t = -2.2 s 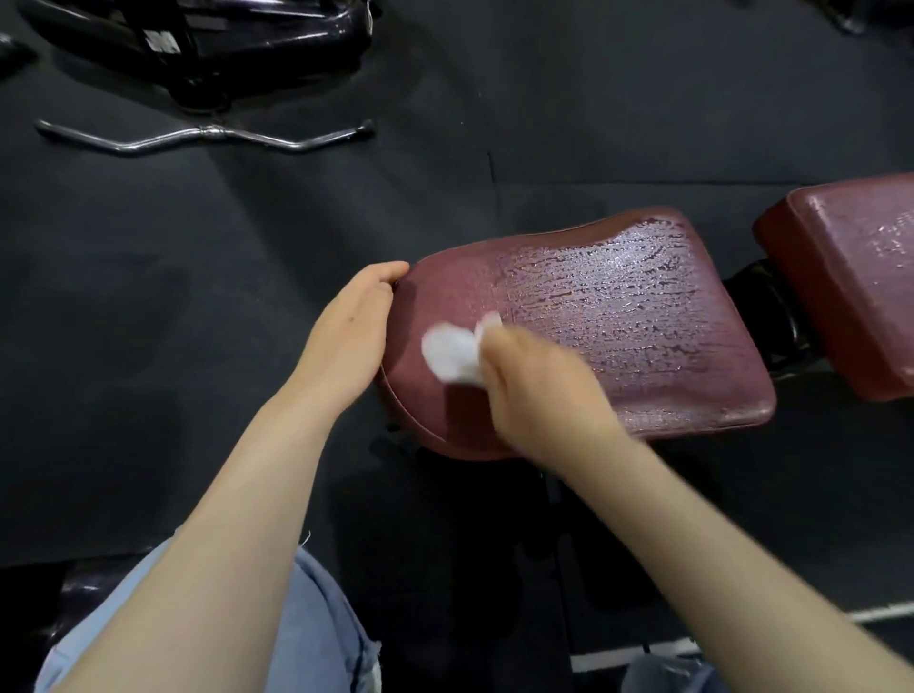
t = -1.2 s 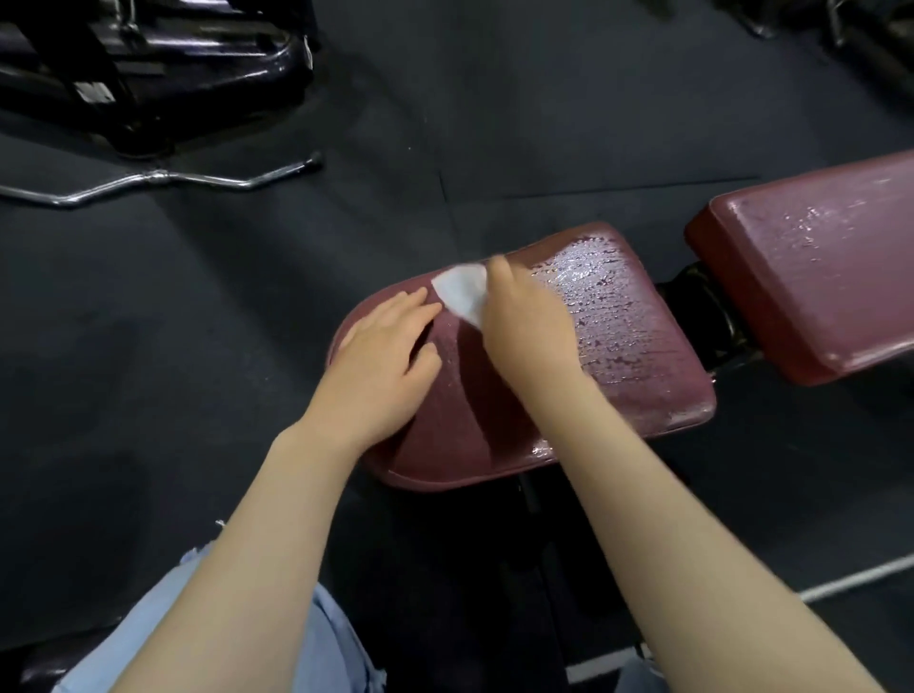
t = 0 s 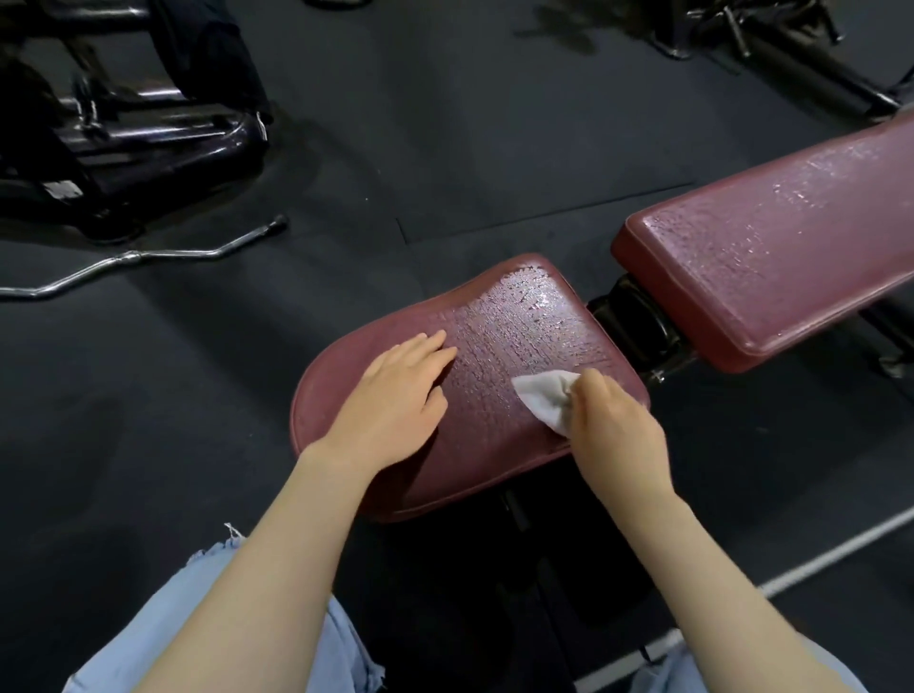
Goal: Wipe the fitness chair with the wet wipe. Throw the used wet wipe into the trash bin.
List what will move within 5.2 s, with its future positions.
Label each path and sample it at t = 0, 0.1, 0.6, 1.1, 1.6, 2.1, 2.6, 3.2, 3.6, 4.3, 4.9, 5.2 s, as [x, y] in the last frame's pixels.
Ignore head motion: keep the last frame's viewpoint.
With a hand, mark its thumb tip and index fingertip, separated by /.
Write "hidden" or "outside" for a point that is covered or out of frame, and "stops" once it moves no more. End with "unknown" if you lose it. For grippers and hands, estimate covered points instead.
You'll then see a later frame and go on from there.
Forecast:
white wet wipe: [547, 397] [536, 372] [589, 378] [526, 262] [597, 378] [724, 457] hidden hidden hidden hidden hidden outside
left hand: [436, 379]/[453, 336] [435, 381]/[453, 337] [438, 387]/[451, 340] [443, 380]/[454, 339] [478, 404]/[484, 356] [563, 441]/[565, 379] unknown
right hand: [584, 412]/[584, 404] [568, 368]/[569, 361] [616, 380]/[628, 387] [553, 257]/[554, 258] [628, 380]/[629, 382] [798, 453]/[776, 457] unknown

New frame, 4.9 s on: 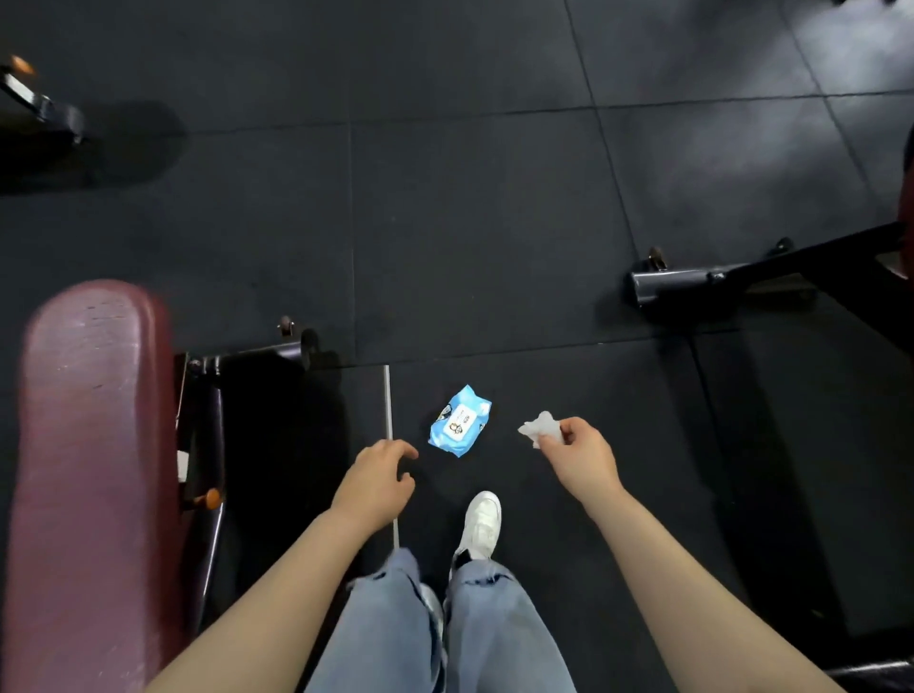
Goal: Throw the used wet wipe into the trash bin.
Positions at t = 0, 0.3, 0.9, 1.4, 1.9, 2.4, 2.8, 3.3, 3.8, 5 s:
white wet wipe: [540, 429] [531, 394] [527, 422] [528, 413] [554, 377] [625, 258] [655, 85] outside outside outside
blue wet wipe package: [460, 421] [460, 421] [463, 423] [460, 428] [477, 395] [514, 277] [523, 107] outside outside outside
left hand: [404, 474]/[415, 453] [435, 413]/[441, 400] [455, 408]/[451, 408] [460, 416]/[455, 414] [481, 378]/[477, 379] [508, 243]/[504, 250] [518, 21]/[509, 45] outside outside outside
right hand: [543, 435]/[549, 440] [532, 399]/[536, 401] [527, 426]/[528, 426] [528, 416]/[529, 416] [555, 380]/[556, 380] [621, 268]/[623, 269] [651, 93]/[654, 98] outside outside outside

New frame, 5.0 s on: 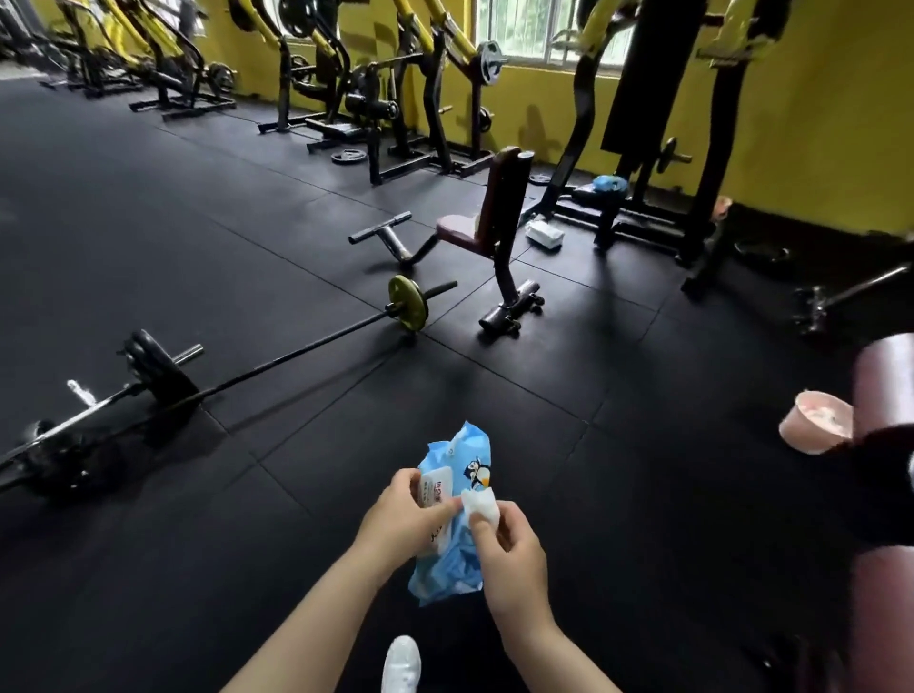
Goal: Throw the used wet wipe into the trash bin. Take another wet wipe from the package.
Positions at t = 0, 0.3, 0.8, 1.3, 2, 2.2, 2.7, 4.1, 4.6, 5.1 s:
white wet wipe: [480, 506] [493, 384] [606, 331] [729, 305] [847, 286] [885, 290] outside hidden hidden hidden
blue wet wipe package: [451, 514] [468, 392] [555, 324] [645, 284] [773, 250] [809, 251] [871, 251] outside outside outside
left hand: [465, 497]/[433, 478] [478, 379]/[464, 371] [558, 310]/[556, 301] [657, 271]/[651, 267] [785, 240]/[785, 237] [823, 242]/[822, 239] [884, 243]/[882, 241] outside outside outside
right hand: [473, 518]/[466, 526] [487, 390]/[481, 393] [604, 333]/[598, 335] [727, 305]/[726, 309] [840, 285]/[846, 289] [878, 290]/[884, 294] outside outside outside outside

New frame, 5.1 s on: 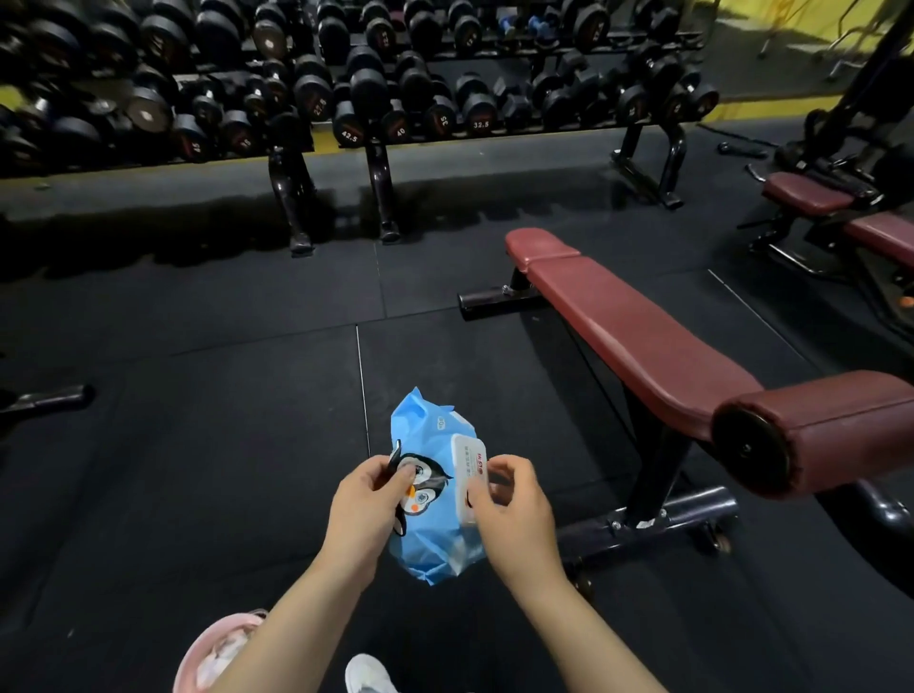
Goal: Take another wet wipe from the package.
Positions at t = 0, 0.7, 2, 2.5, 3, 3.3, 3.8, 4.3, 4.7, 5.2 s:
blue wet wipe package: [436, 489] [410, 469] [428, 472] [424, 473] [426, 489] [406, 493] [395, 485] [410, 496] [414, 509] [382, 495]
white wet wipe: hidden hidden hidden hidden [466, 475] [477, 458] [539, 456] [480, 498] [464, 512] [510, 439]
left hand: [412, 465]/[416, 469] [380, 443]/[391, 450] [400, 443]/[416, 448] [395, 445]/[411, 450] [393, 459]/[406, 464] [372, 468]/[383, 473] [355, 462]/[369, 464] [377, 458]/[371, 441] [425, 465]/[428, 485] [374, 452]/[377, 473]
right hand: [471, 477]/[487, 465] [514, 461]/[501, 436] [464, 463]/[469, 469] [460, 470]/[462, 465] [468, 460]/[462, 470] [520, 395]/[512, 394] [572, 396]/[562, 398] [497, 433]/[489, 439] [440, 455]/[435, 463] [564, 421]/[548, 421]

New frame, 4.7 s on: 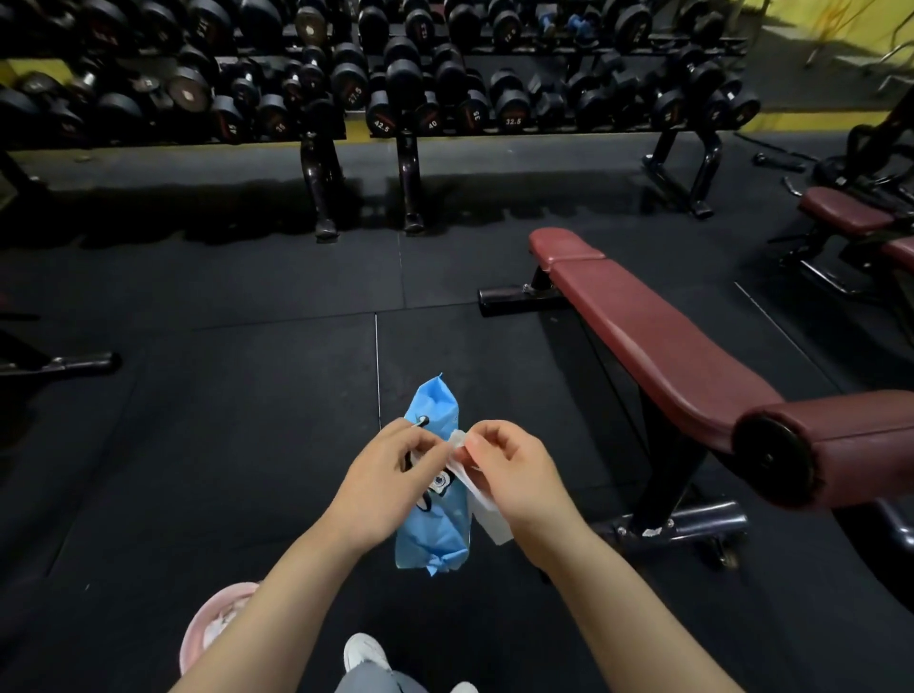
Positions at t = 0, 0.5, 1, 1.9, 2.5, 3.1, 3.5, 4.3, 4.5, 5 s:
blue wet wipe package: [434, 486] [403, 471] [402, 465] [414, 455] [412, 462] [414, 467] [457, 472] [458, 548] [455, 537] [437, 527]
white wet wipe: [483, 493] [530, 428] [560, 547] [514, 504] [504, 488] [522, 535] [530, 504] [510, 449] [512, 442] [522, 556]
white wet wipe: hidden [442, 438] [441, 452] [478, 472] [462, 477] hidden hidden hidden hidden [480, 479]
left hand: [447, 445]/[449, 464] [398, 429]/[400, 449] [398, 419]/[405, 434] [407, 443]/[401, 438] [405, 447]/[403, 444] [397, 452]/[401, 433] [440, 491]/[417, 404] [443, 509]/[442, 503] [440, 508]/[465, 489] [436, 478]/[451, 467]
right hand: [463, 436]/[458, 444] [585, 414]/[569, 414] [510, 446]/[509, 444] [514, 465]/[490, 466] [477, 469]/[473, 459] [498, 463]/[490, 469] [493, 432]/[484, 446] [472, 455]/[511, 473] [472, 452]/[491, 447] [474, 498]/[476, 489]

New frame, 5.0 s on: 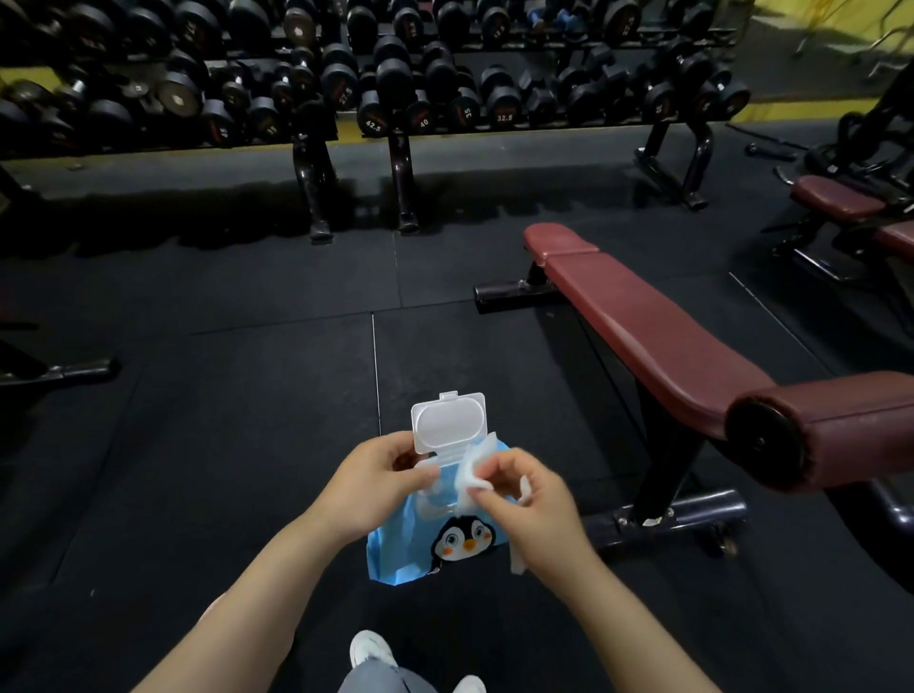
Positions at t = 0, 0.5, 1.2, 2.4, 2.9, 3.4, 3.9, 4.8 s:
blue wet wipe package: [436, 517] [436, 504] [435, 508] [440, 523] [439, 523] [447, 506] [446, 521] [451, 496]
white wet wipe: [520, 543] [578, 532] [532, 511] [536, 580] [525, 578] [536, 579] [542, 582] [519, 599]
white wet wipe: [477, 469] [472, 448] hidden hidden hidden hidden hidden hidden
left hand: [434, 470]/[448, 458] [434, 458]/[448, 448] [426, 463]/[412, 462] [424, 491]/[419, 458] [443, 482]/[407, 453] [413, 488]/[443, 480] [434, 488]/[429, 468] [446, 494]/[433, 456]
right hand: [471, 488]/[473, 479] [464, 522]/[444, 464] [512, 500]/[502, 475] [496, 478]/[491, 491] [463, 473]/[484, 485] [504, 465]/[494, 475] [466, 502]/[492, 476] [451, 492]/[455, 474]

